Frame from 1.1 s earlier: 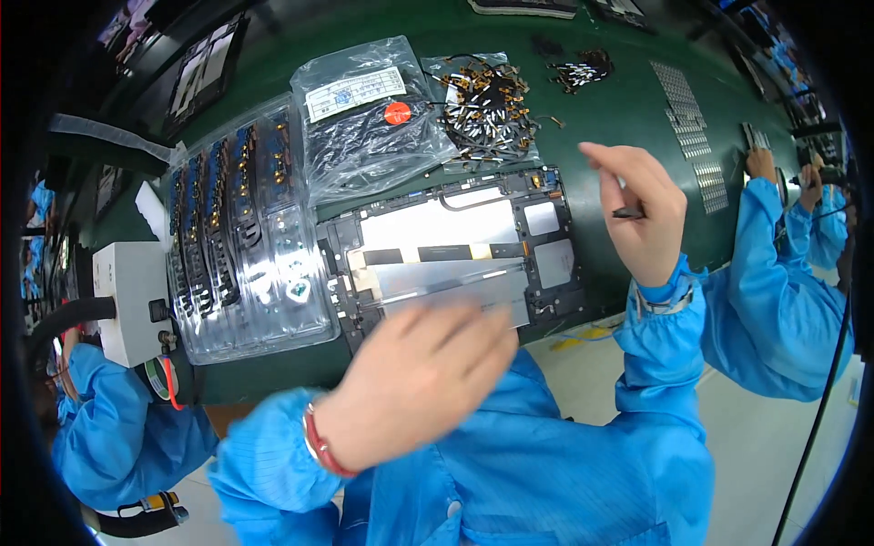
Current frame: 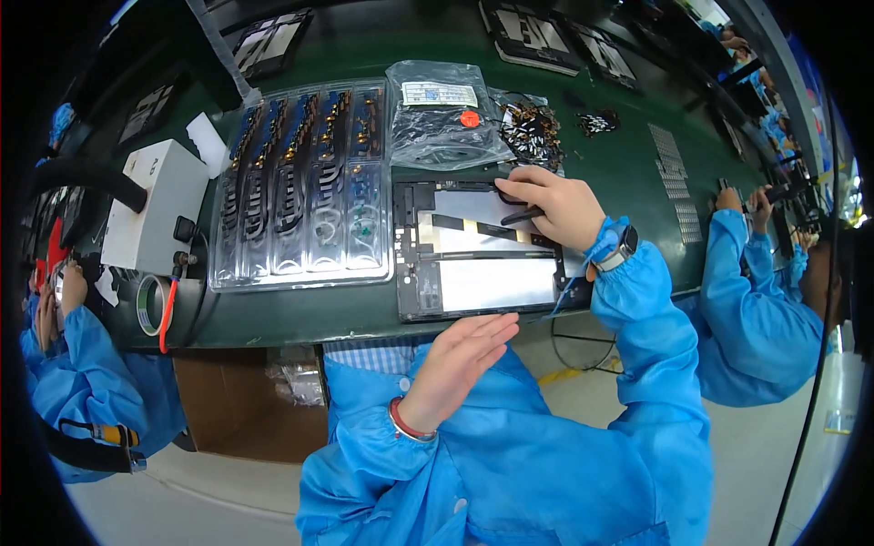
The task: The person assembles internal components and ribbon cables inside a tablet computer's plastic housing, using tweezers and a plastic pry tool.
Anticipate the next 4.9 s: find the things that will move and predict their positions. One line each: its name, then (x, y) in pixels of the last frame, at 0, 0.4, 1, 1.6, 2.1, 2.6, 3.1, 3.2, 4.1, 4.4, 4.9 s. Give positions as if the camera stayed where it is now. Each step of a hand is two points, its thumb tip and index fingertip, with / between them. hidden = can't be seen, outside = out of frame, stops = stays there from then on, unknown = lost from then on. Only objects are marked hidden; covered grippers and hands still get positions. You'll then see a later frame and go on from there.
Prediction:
open tablet housing with silver panels: (489, 250) (495, 272) (701, 237) (693, 236) (501, 246) (506, 251) (503, 53) outside (269, 31) stops
open tablet housing with silver panels: (530, 37) (530, 37) (530, 37) (530, 37) (530, 37) (530, 37) (530, 37) (530, 37) (530, 37) outside outside
black tweezers: (520, 216) (521, 224) hidden hidden (518, 223) (610, 287) hidden hidden hidden hidden hidden
left hand: (487, 328)/(507, 313) (521, 335)/(533, 320) (603, 328)/(628, 245) (589, 318)/(631, 249) (531, 320)/(538, 302) (416, 336)/(401, 308) (362, 343)/(373, 327) (345, 325)/(352, 305) (330, 323)/(341, 304) (337, 331)/(342, 312) (257, 308)/(280, 276)
right hand: (531, 208)/(502, 179) (538, 224)/(505, 202) (616, 199)/(594, 148) (623, 164)/(607, 119) (540, 227)/(513, 189) (593, 288)/(596, 265) (619, 159)/(607, 142) (543, 64)/(536, 57) (442, 59)/(442, 32) (457, 65)/(451, 33) outside

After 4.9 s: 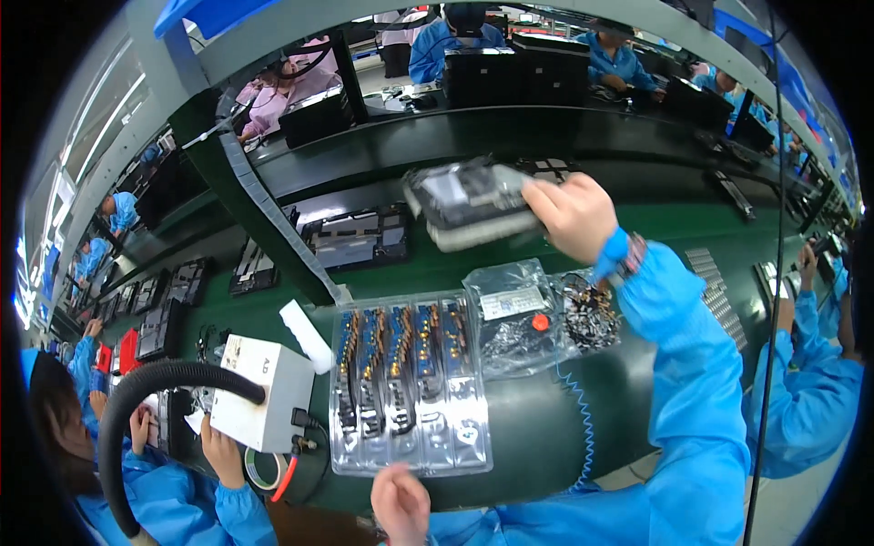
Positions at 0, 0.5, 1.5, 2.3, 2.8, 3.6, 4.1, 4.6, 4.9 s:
open tablet housing with silver panels: (471, 198) (529, 487) (576, 427) (568, 429) stops
black tweezers: hidden (657, 512) hidden (557, 343) (559, 347) (567, 344) (562, 347) (697, 432) (392, 517)
left hand: (380, 490)/(397, 465) (438, 492)/(462, 450) (528, 493)/(545, 472) (557, 413)/(529, 376) (554, 416)/(528, 379) (552, 414)/(529, 378) (550, 414)/(528, 378) (544, 412)/(527, 378) (318, 528)/(352, 509)
right hand: (541, 207)/(536, 196) (631, 494)/(647, 494) (616, 458)/(611, 445) (534, 355)/(526, 338) (540, 358)/(533, 344) (546, 356)/(539, 347) (545, 360)/(538, 350) (670, 444)/(672, 431) (371, 530)/(356, 526)

